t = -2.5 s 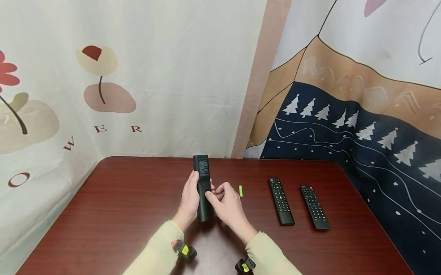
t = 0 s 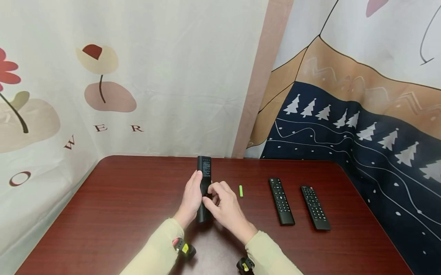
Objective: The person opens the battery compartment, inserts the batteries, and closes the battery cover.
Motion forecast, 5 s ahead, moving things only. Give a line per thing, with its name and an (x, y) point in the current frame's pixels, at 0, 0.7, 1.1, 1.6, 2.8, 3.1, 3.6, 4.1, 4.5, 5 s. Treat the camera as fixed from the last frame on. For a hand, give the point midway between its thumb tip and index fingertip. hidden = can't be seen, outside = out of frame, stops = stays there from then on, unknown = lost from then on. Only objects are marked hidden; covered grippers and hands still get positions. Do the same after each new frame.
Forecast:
black remote control with a label on its back: (205, 186) (203, 188) (202, 188) (200, 187) (197, 186) (196, 187) stops
black battery cover: (207, 207) (213, 197) (217, 196) (220, 200) (234, 203) (239, 202) (243, 204) (249, 204) (252, 204) (253, 204)
left hand: (194, 169) (195, 170) (194, 169) (192, 169) (189, 167) (188, 167) (186, 167) stops
right hand: (200, 197) (205, 194) (208, 193) (213, 193) (226, 194) (230, 194) (236, 196) (242, 198) (244, 199) (245, 201)

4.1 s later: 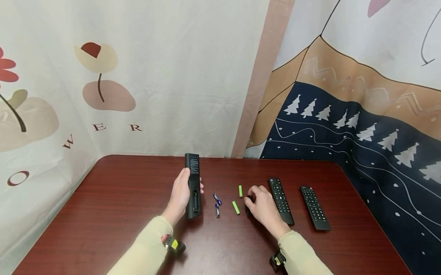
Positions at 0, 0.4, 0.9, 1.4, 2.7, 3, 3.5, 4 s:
right hand: (241, 198) (244, 199) (245, 201) (246, 202) (241, 199) (239, 200) (232, 201) (228, 203)

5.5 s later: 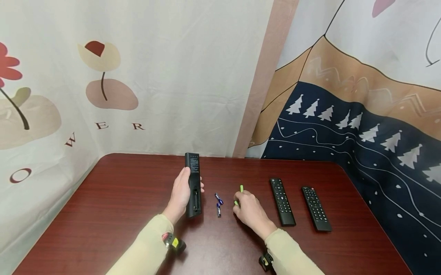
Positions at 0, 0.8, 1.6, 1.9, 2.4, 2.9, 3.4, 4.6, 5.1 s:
black remote control with a label on its back: (194, 186) (195, 186) (196, 185) (197, 185) (198, 184) (198, 185) (200, 185) stops
green battery: (236, 204) (236, 203) (229, 201) (225, 200) (220, 199) (214, 199) (210, 202) (205, 201) (204, 201)
right hand: (229, 205) (228, 205) (223, 203) (219, 201) (214, 199) (207, 198) (204, 198) (200, 196) (198, 196)

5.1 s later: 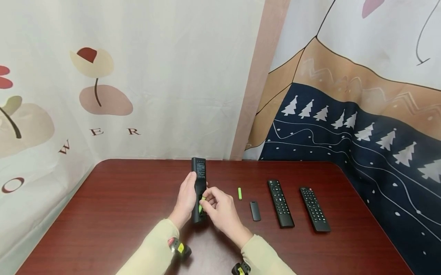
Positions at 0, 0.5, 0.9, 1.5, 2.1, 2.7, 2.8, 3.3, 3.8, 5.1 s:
right hand: (195, 200) (194, 201) (194, 202) (193, 200) (192, 202) (198, 202) (200, 202) (208, 199) (216, 197) (230, 195)

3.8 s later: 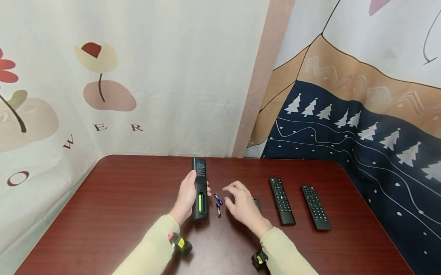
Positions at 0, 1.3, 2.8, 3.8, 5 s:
green battery: hidden (242, 191) (241, 192) (237, 190) (228, 191)
right hand: (218, 194) (232, 192) (233, 192) (229, 191) (220, 191)

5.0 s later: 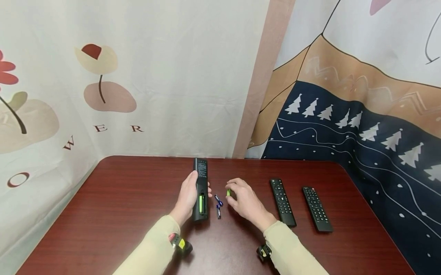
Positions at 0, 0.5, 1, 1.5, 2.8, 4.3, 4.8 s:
green battery: (228, 192) (225, 195) (222, 197) (218, 200) (209, 205) stops
right hand: (220, 193) (216, 195) (214, 197) (209, 200) (200, 206) (200, 211) (200, 210)

